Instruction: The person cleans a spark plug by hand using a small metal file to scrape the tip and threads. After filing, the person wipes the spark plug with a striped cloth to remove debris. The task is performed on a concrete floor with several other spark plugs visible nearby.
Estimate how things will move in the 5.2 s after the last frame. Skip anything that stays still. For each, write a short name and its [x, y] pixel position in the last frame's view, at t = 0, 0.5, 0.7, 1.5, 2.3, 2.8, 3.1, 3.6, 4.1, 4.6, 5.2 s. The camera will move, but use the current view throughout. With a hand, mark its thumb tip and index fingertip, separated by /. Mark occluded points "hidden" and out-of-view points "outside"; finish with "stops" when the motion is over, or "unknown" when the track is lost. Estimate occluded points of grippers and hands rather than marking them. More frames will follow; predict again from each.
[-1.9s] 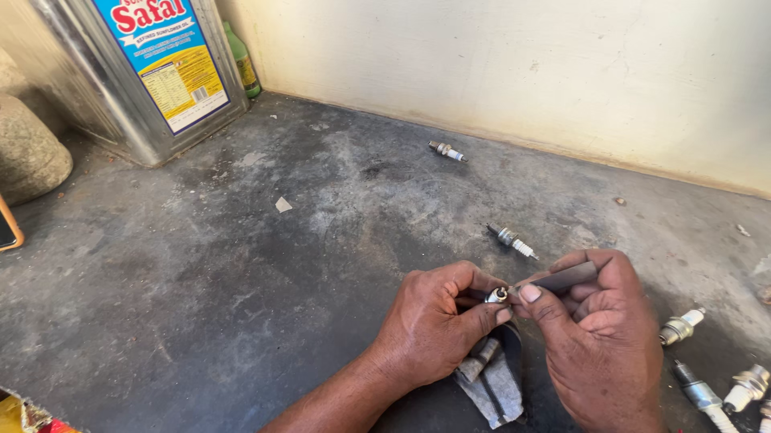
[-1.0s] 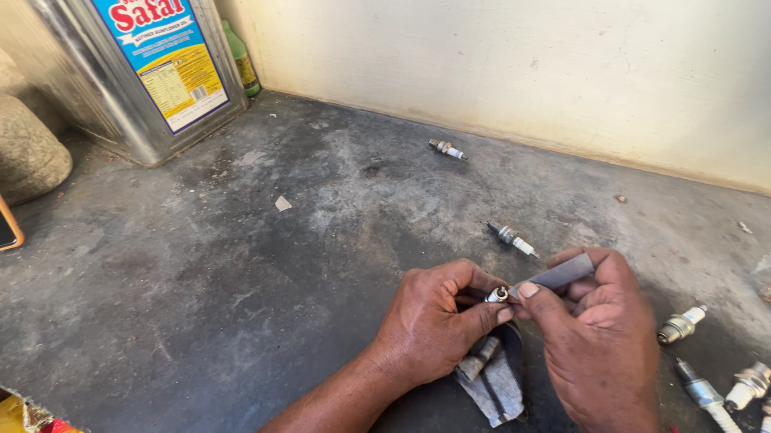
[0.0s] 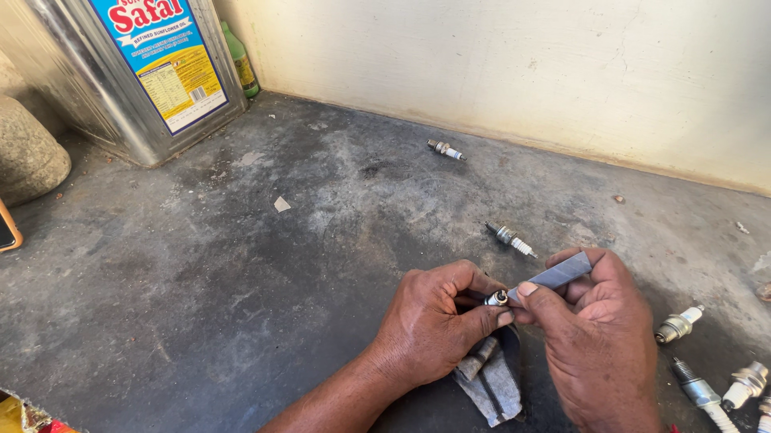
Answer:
flat metal blade (file): [553, 275] [554, 278] [555, 277] [584, 276] [575, 295] [572, 293] [561, 288] [559, 295] stops
right hand: [525, 287]/[546, 261] [529, 290]/[547, 265] [529, 287]/[549, 266] [571, 276]/[580, 266] [572, 308]/[561, 284] [556, 296]/[551, 279] [549, 292]/[547, 286] [532, 292]/[526, 284] [527, 294]/[520, 287] stops

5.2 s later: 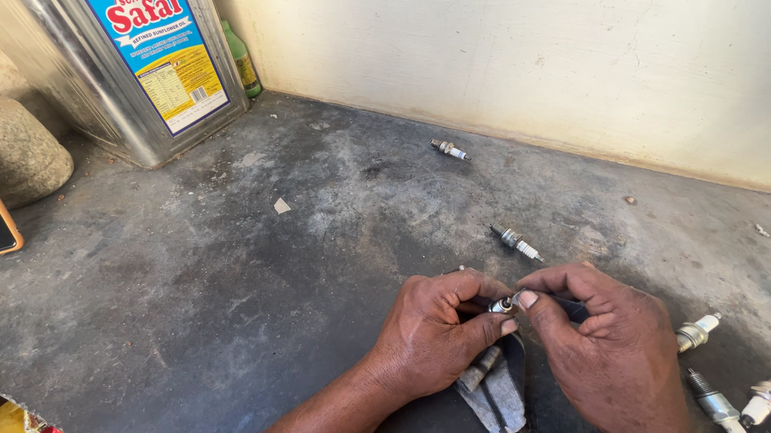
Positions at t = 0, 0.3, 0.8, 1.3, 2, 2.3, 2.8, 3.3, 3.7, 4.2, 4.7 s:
flat metal blade (file): [563, 304] [565, 307] [562, 309] [563, 309] [562, 305] [563, 307] [562, 306] [560, 308] [516, 298] stops
left hand: [512, 323]/[509, 308] [512, 324]/[508, 311] [512, 323]/[502, 311] [514, 328]/[499, 314] [511, 324]/[502, 312] [514, 327]/[503, 313] [514, 327]/[503, 315] [515, 331]/[500, 316] [514, 326]/[498, 312] [519, 330]/[494, 313] [517, 330]/[490, 314]

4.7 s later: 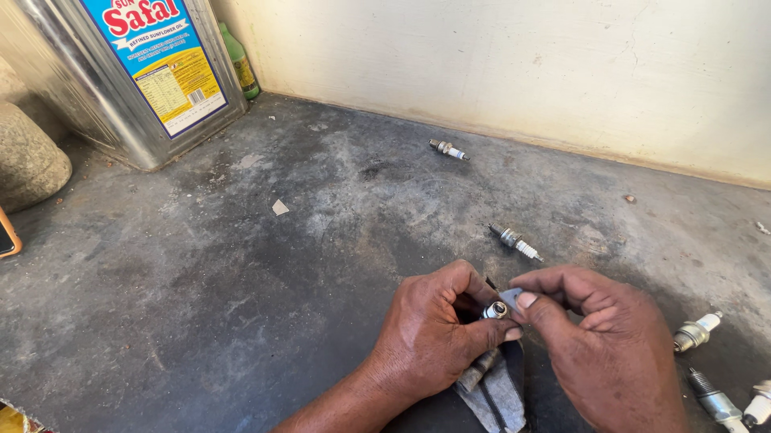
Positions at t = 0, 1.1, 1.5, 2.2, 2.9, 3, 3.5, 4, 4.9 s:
flat metal blade (file): [514, 298] [507, 302] [510, 301] [514, 299] [513, 299] [521, 292] [513, 300] [514, 300] [526, 335]

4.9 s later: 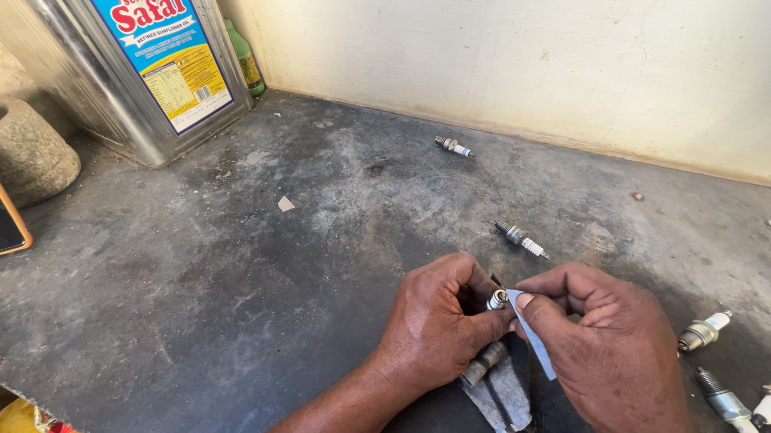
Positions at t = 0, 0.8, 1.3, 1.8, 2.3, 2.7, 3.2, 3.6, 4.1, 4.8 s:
flat metal blade (file): [531, 333] [540, 320] [544, 282] [563, 301] [564, 294] [550, 290] [543, 291] [539, 290] [554, 299] [558, 303]
striped grey cloth: [499, 384] [497, 380] [494, 380] [493, 380] [484, 385] [481, 389] stops
left hand: [516, 315]/[483, 310] [518, 318]/[497, 305] [521, 313]/[510, 295] [520, 310]/[504, 299] [519, 307]/[503, 309] [521, 303]/[506, 307] [524, 302]/[505, 312] [523, 302]/[499, 321] [521, 309]/[505, 315] [524, 309]/[506, 317]
right hand: [521, 297]/[519, 296] [533, 285]/[531, 269] [547, 287]/[541, 267] [531, 291]/[529, 281] [532, 287]/[534, 275] [525, 286]/[538, 279] [524, 285]/[536, 276] [525, 286]/[536, 278] [537, 293]/[541, 278] [532, 289]/[538, 274]

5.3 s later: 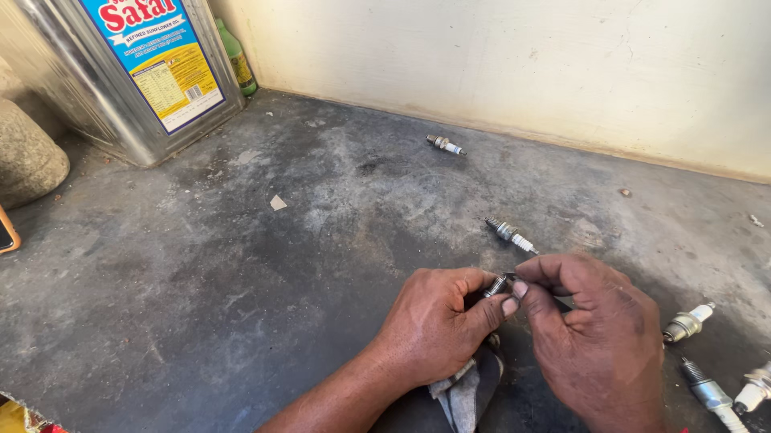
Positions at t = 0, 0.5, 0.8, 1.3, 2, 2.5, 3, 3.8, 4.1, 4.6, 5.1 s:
flat metal blade (file): [551, 296] [552, 298] [577, 277] [551, 292] [563, 285] [550, 288] [540, 278] [547, 291] [567, 271] [547, 291] [548, 289]
left hand: [514, 305]/[499, 314] [518, 307]/[500, 310] [515, 317]/[500, 323] [518, 308]/[507, 307] [529, 311]/[507, 324] [519, 302]/[507, 318] [522, 315]/[504, 319] [520, 308]/[510, 304] [525, 310]/[509, 313] [518, 313]/[508, 297] [515, 316]/[503, 301]
right hand: [525, 281]/[532, 267] [528, 289]/[532, 276] [560, 279]/[563, 270] [521, 283]/[529, 273] [542, 282]/[550, 272] [530, 284]/[534, 269] [534, 279]/[529, 274] [527, 283]/[526, 273] [570, 277]/[570, 268] [528, 287]/[530, 274] [527, 285]/[530, 274]

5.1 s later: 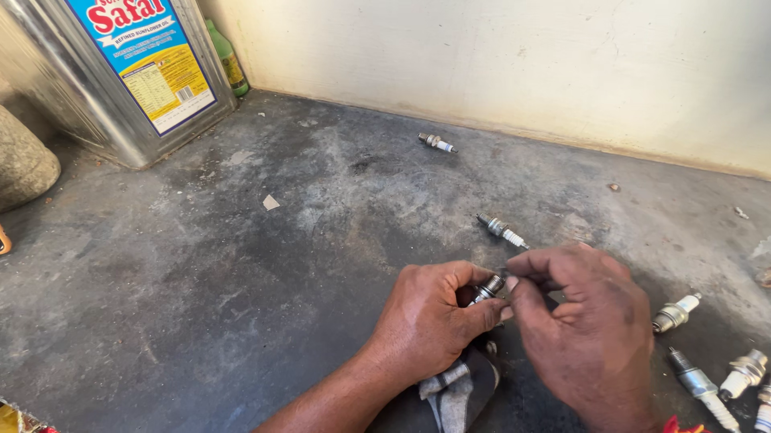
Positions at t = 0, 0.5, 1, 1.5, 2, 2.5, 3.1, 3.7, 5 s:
spark plug: [487, 291] [484, 295] [480, 293] [484, 299] [477, 290] [483, 302] [484, 291] [485, 293] [488, 275]
flat metal blade (file): [538, 284] [548, 273] [538, 286] [554, 285] [545, 285] [539, 275] [542, 284] [544, 281] [532, 270]
left hand: [507, 311]/[495, 297] [507, 315]/[493, 303] [503, 309]/[487, 296] [508, 316]/[498, 300] [498, 307]/[493, 291] [510, 320]/[502, 309] [504, 304]/[498, 294] [503, 305]/[494, 300] [489, 276]/[494, 286]
right hand: [517, 281]/[521, 269] [544, 272]/[542, 262] [518, 285]/[521, 273] [527, 274]/[534, 262] [519, 281]/[523, 273] [536, 270]/[529, 267] [528, 281]/[526, 274] [541, 279]/[534, 273] [530, 272]/[535, 254]

